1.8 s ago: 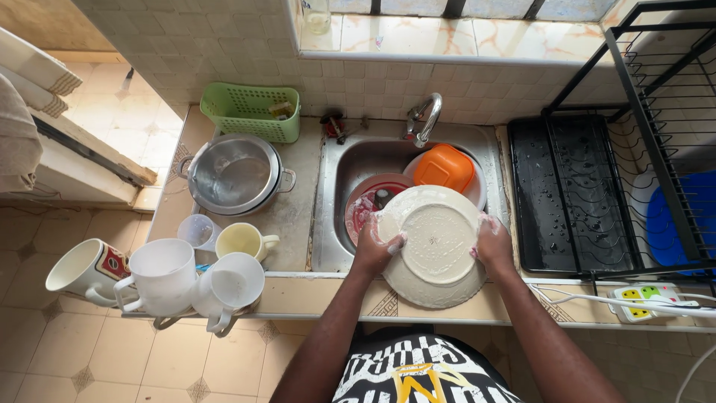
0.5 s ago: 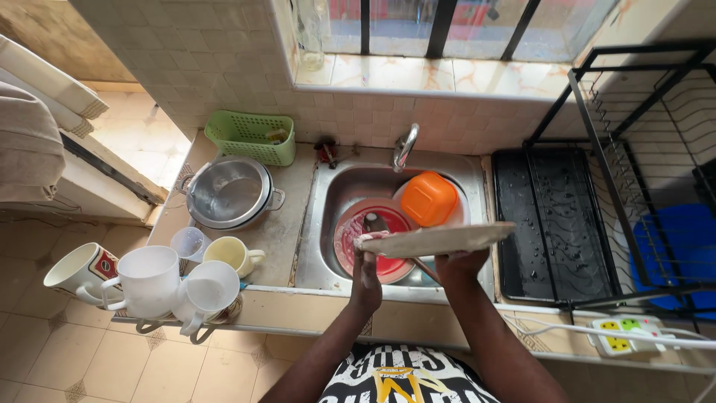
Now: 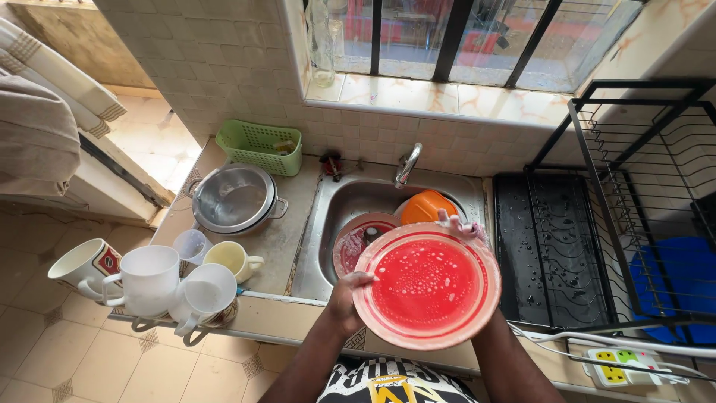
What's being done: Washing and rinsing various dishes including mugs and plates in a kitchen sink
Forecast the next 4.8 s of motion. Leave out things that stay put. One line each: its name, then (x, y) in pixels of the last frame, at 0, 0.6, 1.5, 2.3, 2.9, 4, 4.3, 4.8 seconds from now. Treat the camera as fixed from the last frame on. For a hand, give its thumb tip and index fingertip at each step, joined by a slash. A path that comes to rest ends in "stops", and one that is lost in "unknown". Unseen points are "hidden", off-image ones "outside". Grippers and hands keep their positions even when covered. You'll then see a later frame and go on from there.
red plate with pink rim: (426, 285) (400, 269) (388, 268) (390, 286) (383, 287) (375, 283) (376, 285) (373, 275)
pink dish sponge: (461, 227) (433, 245) (395, 270) (409, 253) (410, 278) (395, 318) (420, 264) (441, 269)
left hand: (372, 278)/(386, 271) (350, 278)/(342, 263) (365, 315)/(355, 278) (367, 339)/(359, 292) (365, 334)/(355, 296) (351, 333)/(337, 294) (349, 334)/(338, 293) (324, 291)/(334, 277)
right hand: (447, 247)/(435, 230) (448, 255)/(433, 242) (405, 286)/(404, 271) (409, 266)/(411, 258) (410, 287)/(413, 282) (397, 330)/(399, 324) (421, 271)/(430, 267) (425, 280)/(420, 267)

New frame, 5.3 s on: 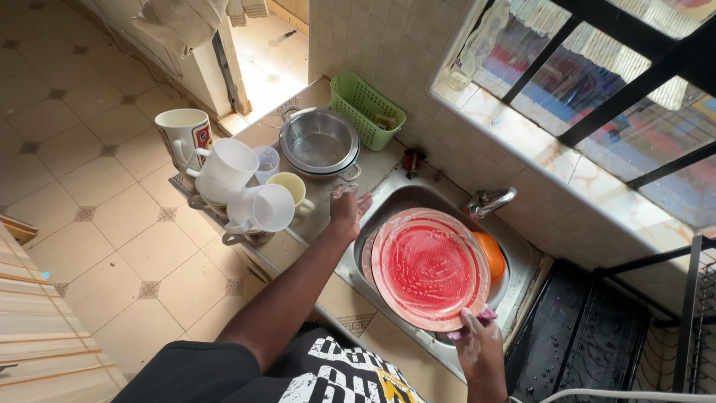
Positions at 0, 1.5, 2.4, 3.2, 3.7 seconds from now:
red plate with pink rim: (431, 269) (440, 274) (418, 251) (362, 195) (363, 194)
pink dish sponge: (483, 318) (483, 325) (449, 278) (393, 226) (387, 232)
stacked steel pots: (319, 141) (325, 156) (387, 201) (232, 348) outside
left hand: (354, 191)/(349, 184) (337, 198)/(330, 188) (355, 253)/(360, 238) outside outside
right hand: (465, 309)/(467, 299) (474, 313)/(479, 307) (426, 280)/(437, 266) (383, 224)/(386, 215) (387, 221)/(381, 218)

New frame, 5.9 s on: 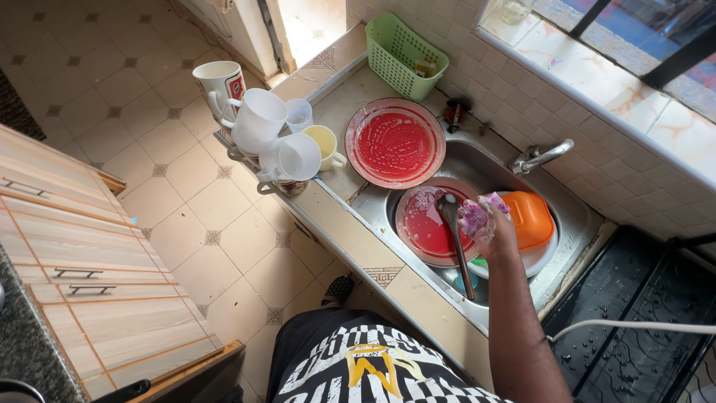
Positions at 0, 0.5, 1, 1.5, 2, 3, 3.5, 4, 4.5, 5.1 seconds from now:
red plate with pink rim: (436, 222) (436, 222) (436, 222) (440, 218) (442, 219) (444, 225) (442, 222) (446, 227) (446, 228) (437, 240)
pink dish sponge: (479, 214) (509, 236) (511, 273) (463, 267) (462, 264) (474, 266) (473, 263) (477, 263) (479, 256) (478, 279)
right hand: (479, 194)/(482, 199) (516, 217)/(506, 217) (503, 250)/(498, 267) (453, 257)/(451, 262) (456, 251)/(456, 257) (473, 240)/(488, 257) (473, 241)/(485, 256) (476, 247)/(481, 256) (471, 249)/(470, 255) (469, 267)/(467, 274)

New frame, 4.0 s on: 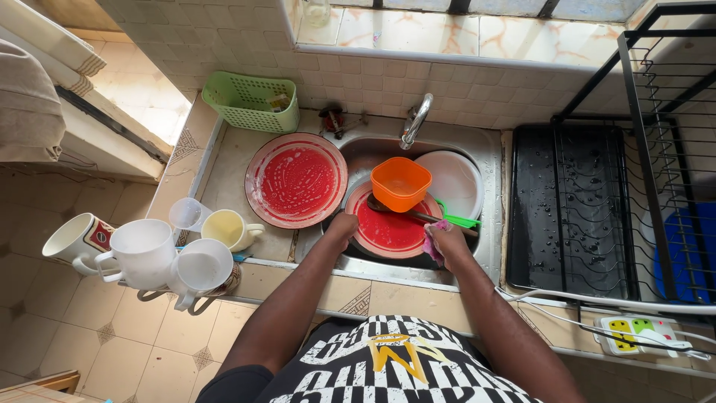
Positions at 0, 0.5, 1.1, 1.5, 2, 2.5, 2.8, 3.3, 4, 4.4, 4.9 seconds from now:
red plate with pink rim: (296, 180) (296, 180) (296, 180) (296, 180) (296, 180) (293, 183) (276, 180) (265, 176) stops
red plate with pink rim: (393, 222) (392, 224) (390, 245) (393, 255) (387, 267) (380, 278) (371, 276) (370, 259) (395, 212) (410, 195) (412, 190)
pink dish sponge: (435, 237) (433, 230) (444, 252) (453, 263) (378, 196) (337, 181) (320, 178) (342, 175) (442, 174) (440, 150) (434, 156)
left hand: (356, 224)/(352, 220) (366, 223)/(353, 222) (364, 250)/(348, 251) (360, 272)/(348, 260) (349, 284)/(343, 261) (339, 290)/(338, 269) (331, 288)/(330, 269) (332, 276)/(325, 248) (353, 203)/(358, 194) (381, 171)/(389, 169) (386, 162)/(391, 160)
right hand: (425, 226)/(435, 228) (423, 229)/(426, 233) (430, 248)/(433, 253) (437, 266)/(440, 272) (367, 203)/(366, 206) (337, 188)/(332, 194) (323, 184)/(317, 191) (328, 173)/(323, 174) (433, 173)/(440, 167) (441, 148)/(441, 143) (440, 154)/(442, 150)

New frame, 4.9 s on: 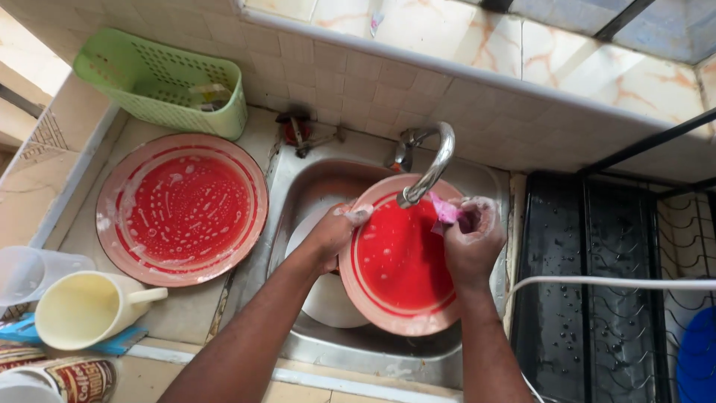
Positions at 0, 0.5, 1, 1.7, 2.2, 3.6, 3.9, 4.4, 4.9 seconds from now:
red plate with pink rim: (407, 254) (403, 221) (409, 233) (402, 223) (412, 217) (431, 271) (435, 261) (420, 234) (421, 243)
pink dish sponge: (446, 213) (460, 210) (390, 230) (437, 222) (360, 249) (392, 216) (382, 246) (369, 278) (369, 275)
left hand: (374, 209)/(380, 202) (355, 195)/(363, 187) (359, 199)/(367, 193) (348, 188)/(361, 184) (353, 183)/(368, 186) (380, 207)/(408, 226) (377, 198)/(407, 225) (363, 191)/(385, 208) (367, 197)/(382, 211)
right hand: (454, 210)/(459, 206) (470, 212)/(470, 211) (405, 221)/(409, 217) (440, 212)/(445, 209) (369, 265)/(362, 252) (390, 228)/(388, 219) (376, 246)/(372, 232) (373, 288)/(366, 275) (369, 283)/(364, 267)

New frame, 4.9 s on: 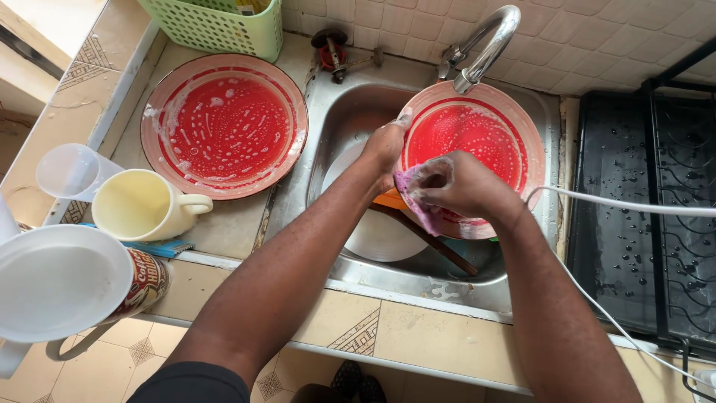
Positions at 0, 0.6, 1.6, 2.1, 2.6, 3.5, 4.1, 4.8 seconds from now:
red plate with pink rim: (469, 159) (466, 159) (445, 153) (450, 159) (467, 184) (476, 184) stops
pink dish sponge: (414, 193) (412, 200) (474, 209) (501, 138) (459, 113) (473, 120) (472, 124) (450, 132)
left hand: (410, 111)/(425, 128) (413, 110)/(427, 125) (399, 104)/(414, 116) (406, 100)/(420, 117) (432, 122)/(440, 139) (439, 120)/(448, 137) stops
right hand: (414, 199)/(407, 186) (409, 201)/(403, 191) (471, 211)/(469, 200) (512, 135)/(505, 135) (453, 134)/(459, 111) (471, 122)/(478, 113) (470, 125)/(476, 118) (457, 126)/(462, 120)

